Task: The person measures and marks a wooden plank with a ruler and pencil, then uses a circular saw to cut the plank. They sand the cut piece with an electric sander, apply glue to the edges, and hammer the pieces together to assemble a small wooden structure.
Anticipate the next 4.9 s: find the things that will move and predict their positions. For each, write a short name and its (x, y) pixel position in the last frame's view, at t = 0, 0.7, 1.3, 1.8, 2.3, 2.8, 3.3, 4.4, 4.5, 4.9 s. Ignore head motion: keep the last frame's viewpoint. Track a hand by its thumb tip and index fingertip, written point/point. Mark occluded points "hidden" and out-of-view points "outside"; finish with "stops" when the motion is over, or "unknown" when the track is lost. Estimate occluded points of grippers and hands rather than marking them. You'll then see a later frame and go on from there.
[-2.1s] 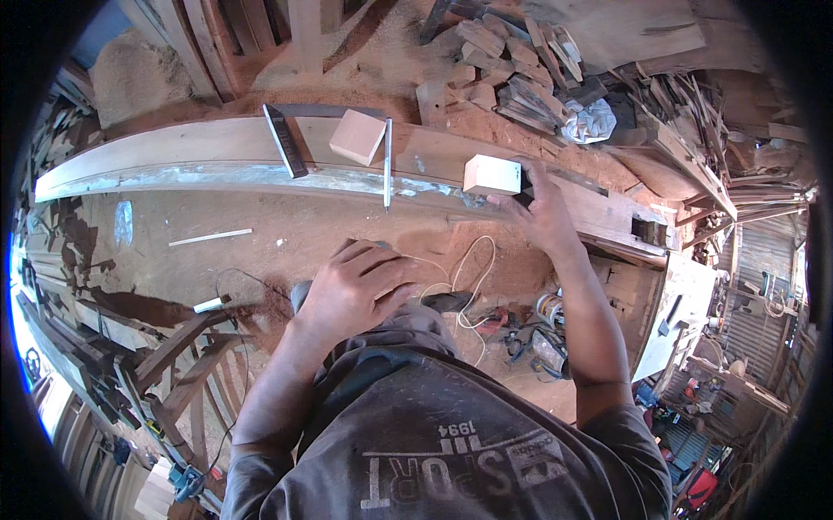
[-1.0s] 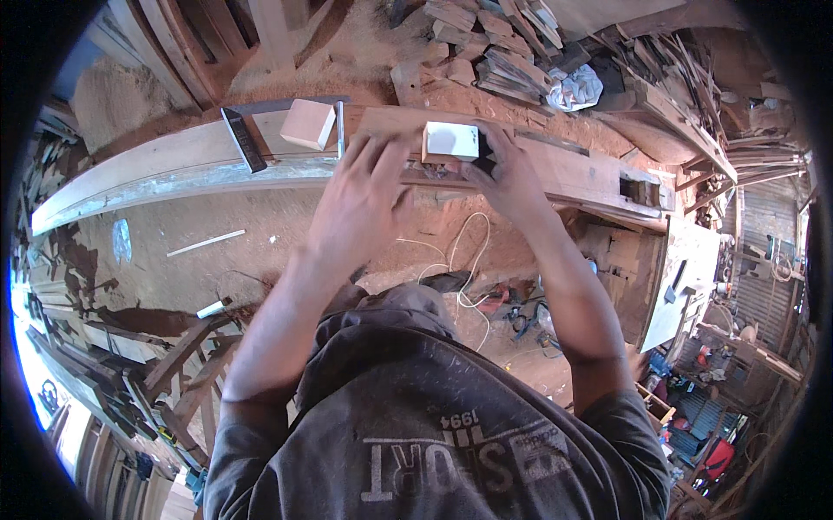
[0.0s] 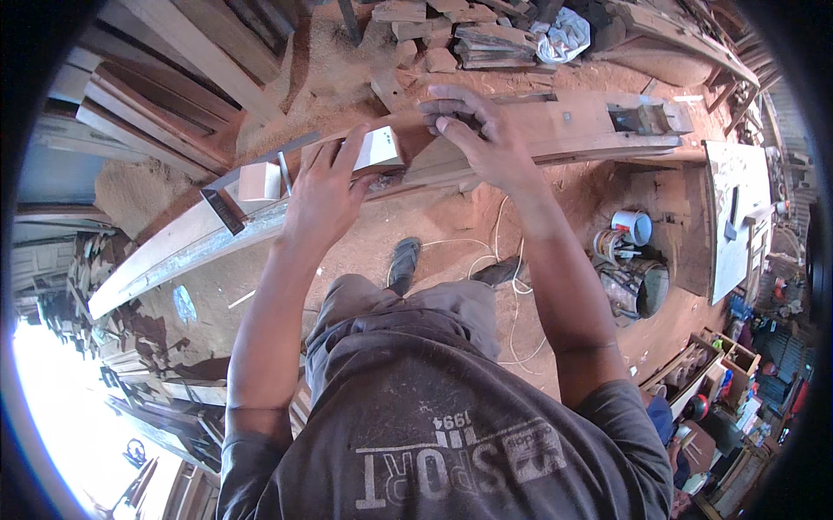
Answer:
small pale wooden block: (377, 151) (369, 161) (362, 165) (358, 164) (359, 163) (353, 161) (359, 158) (378, 139) (372, 143) (354, 188)
notched wooden block: (653, 120) (653, 120) (653, 120) (653, 120) (653, 120) (653, 120) (653, 120) (647, 114) (636, 111) (631, 110)
left hand: (367, 179)/(359, 126) (360, 186)/(356, 132) (355, 189)/(347, 136) (350, 189)/(343, 136) (350, 188)/(344, 135) (346, 189)/(336, 134) (354, 184)/(348, 132) (367, 174)/(356, 119) (371, 173)/(360, 119) (361, 220)/(318, 170)
right hand: (441, 121)/(432, 91) (499, 154)/(503, 146) (490, 160)/(497, 151) (489, 160)/(497, 151) (490, 160)/(496, 149) (488, 159)/(493, 150) (486, 157)/(493, 146) (650, 116)/(665, 91) (659, 123)/(660, 89) (628, 116)/(624, 75)

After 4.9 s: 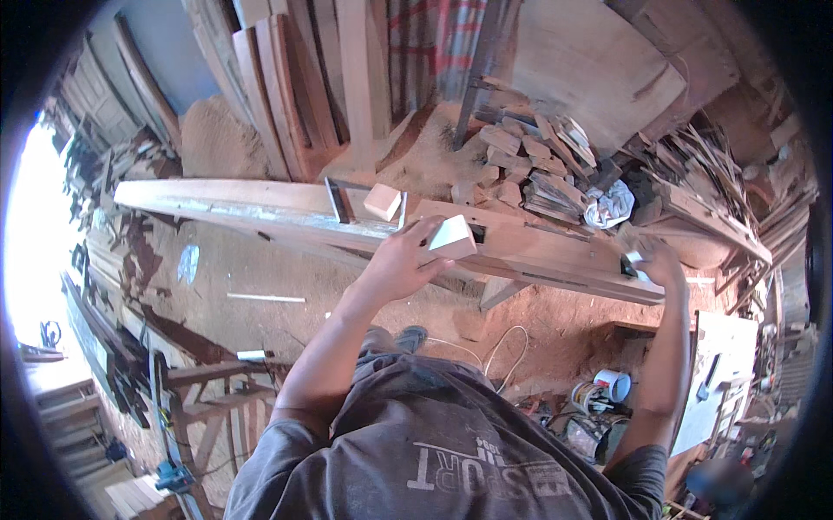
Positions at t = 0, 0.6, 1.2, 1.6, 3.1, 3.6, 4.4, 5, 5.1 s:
small pale wooden block: (452, 239) (286, 296) (303, 266) (455, 253) (616, 184) (612, 177) (649, 274) (652, 267) (652, 266)
notched wooden block: (635, 260) (292, 210) (290, 196) stops
red and black circular saw: (530, 409) (530, 409) (530, 409) (530, 409) (530, 409) (521, 429) (672, 395) (682, 317) (681, 315)
left hand: (446, 261)/(434, 216) (284, 312)/(277, 285) (320, 291)/(296, 252) (438, 273)/(440, 226) (606, 212)/(590, 190) (602, 212)/(585, 184) (644, 289)/(636, 259) (641, 284)/(647, 270) (642, 285)/(646, 269)
right hand: (631, 264)/(637, 235) (293, 208)/(302, 180) (315, 215)/(313, 218) (471, 280)/(483, 240) (518, 389)/(515, 392) (509, 415)/(516, 416) (660, 413)/(656, 410) (684, 332)/(681, 331) (686, 330)/(682, 329)

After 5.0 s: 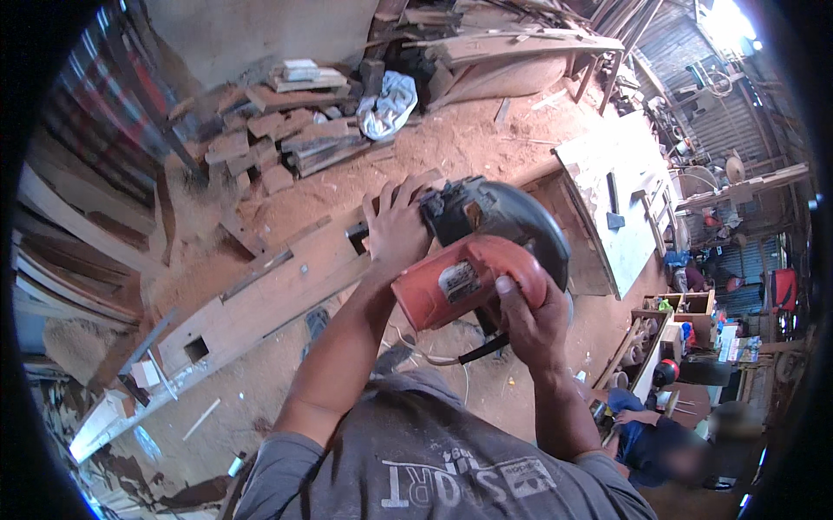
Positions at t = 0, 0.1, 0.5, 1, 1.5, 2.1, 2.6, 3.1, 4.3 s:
red and black circular saw: (484, 264) (482, 259) (482, 255) (480, 251) (478, 250) (476, 248) (474, 243) (473, 241) (469, 232)
left hand: (426, 215)/(427, 189) (427, 216)/(426, 189) (429, 215)/(428, 188) (429, 219)/(426, 189) (434, 217)/(427, 185) (433, 216)/(428, 189) (440, 219)/(430, 187) (441, 221)/(428, 186) (443, 226)/(431, 189)
right hand: (500, 281)/(503, 268) (501, 276)/(503, 263) (505, 271)/(506, 257) (514, 263)/(508, 257) (515, 260)/(507, 258) (512, 257)/(502, 255) (509, 253)/(499, 252) (507, 251)/(497, 251) (498, 243)/(495, 234)

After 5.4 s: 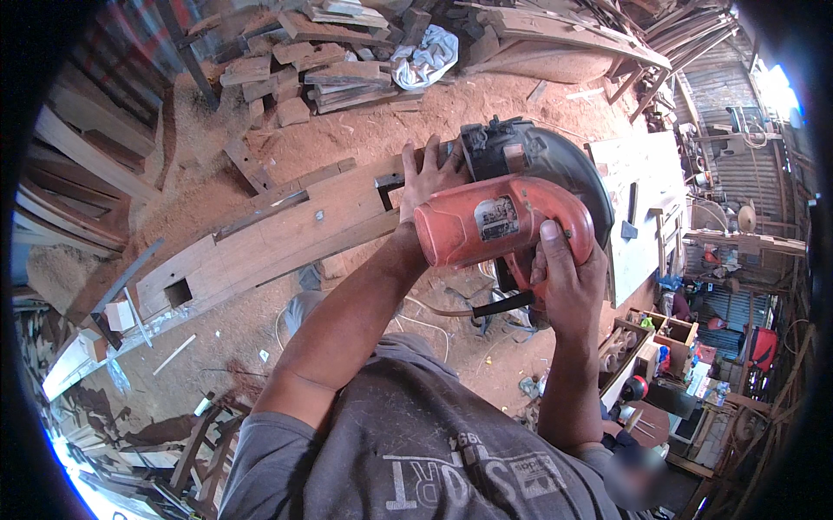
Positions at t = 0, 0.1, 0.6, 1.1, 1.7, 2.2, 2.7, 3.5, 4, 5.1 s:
small pale wooden block: hidden hidden hidden hidden hidden (482, 164) (457, 156) (434, 149) (496, 225) (189, 265)
red and black circular saw: (514, 204) (514, 203) (512, 196) (509, 191) (505, 169) (561, 288) (451, 331) (443, 287) stops
left hand: (506, 237)/(504, 163) (505, 240)/(503, 161) (504, 240)/(503, 166) (505, 238)/(504, 164) (480, 188)/(478, 155) (476, 189)/(451, 153) (454, 185)/(441, 129) (443, 178)/(409, 136) (472, 256)/(478, 212) (188, 294)/(165, 256)
right hand: (548, 224)/(541, 215) (546, 224)/(541, 213) (548, 213)/(536, 208) (543, 206)/(536, 198) (529, 167)/(520, 169) (564, 305)/(556, 298) (451, 323)/(451, 324) (394, 292)/(397, 289) (517, 243)/(510, 218) (207, 274)/(192, 239)

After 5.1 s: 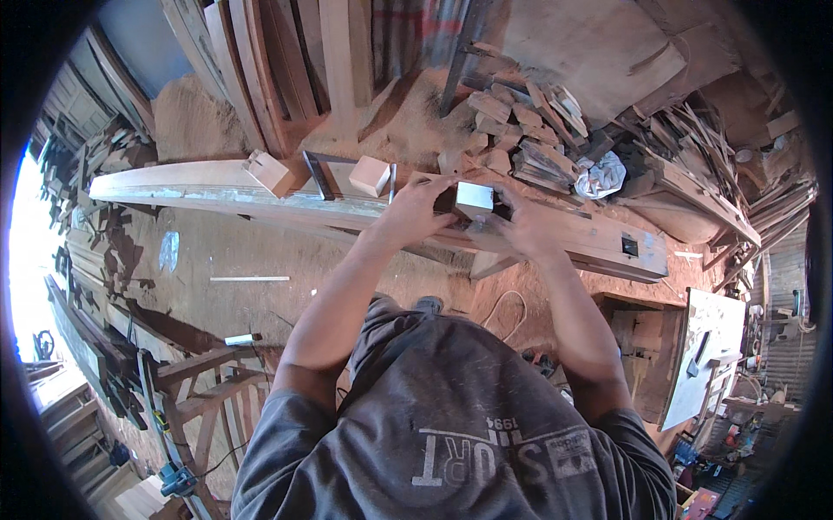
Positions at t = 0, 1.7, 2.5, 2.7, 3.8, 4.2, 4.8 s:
small pale wooden block: (474, 200) (460, 206) (472, 201) (474, 199) (387, 323) (264, 361) (264, 467)
left hand: (453, 218)/(456, 178) (450, 226)/(461, 182) (470, 220)/(480, 186) (472, 219)/(478, 189) (386, 329)/(379, 302) (276, 377)/(254, 349) (265, 465)/(268, 469)
right hand: (483, 218)/(488, 186) (494, 269)/(525, 225) (511, 263)/(531, 220) (511, 261)/(532, 219) (476, 249)/(482, 227) (271, 356)/(265, 338) (179, 486)/(177, 474)

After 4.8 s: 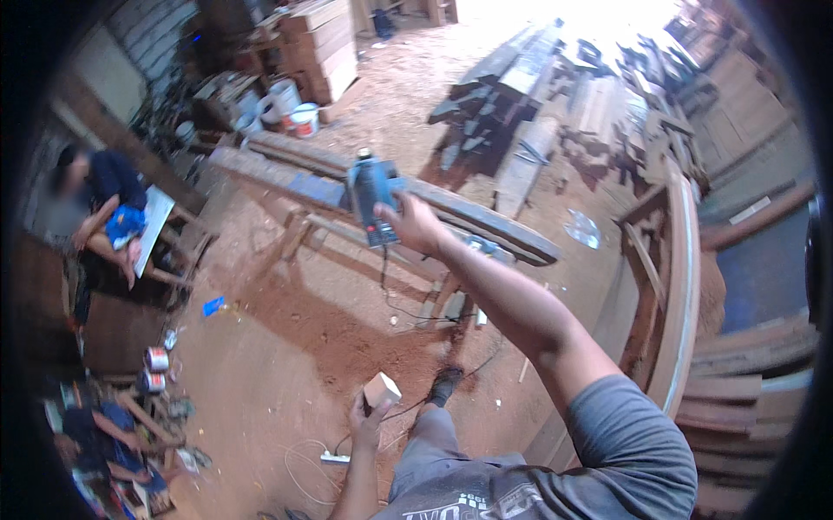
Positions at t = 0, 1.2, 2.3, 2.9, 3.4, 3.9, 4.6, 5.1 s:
small pale wooden block: (381, 391) (653, 381) (659, 390) (660, 390) (661, 391) (661, 390) (661, 389) hidden
blue electric planer: (374, 198) (650, 476) (694, 416) (704, 395) (690, 421) (703, 393) (687, 424) (699, 396)
left hand: (389, 404)/(374, 387) (642, 391)/(653, 365) (646, 405)/(663, 381) (643, 399)/(663, 378) stops
right hand: (373, 213)/(386, 205) (653, 487)/(641, 488) (704, 421)/(686, 433) (712, 393)/(697, 408) (698, 428)/(682, 438) (713, 388)/(695, 402) (695, 433)/(681, 440) (710, 393)/(691, 406)

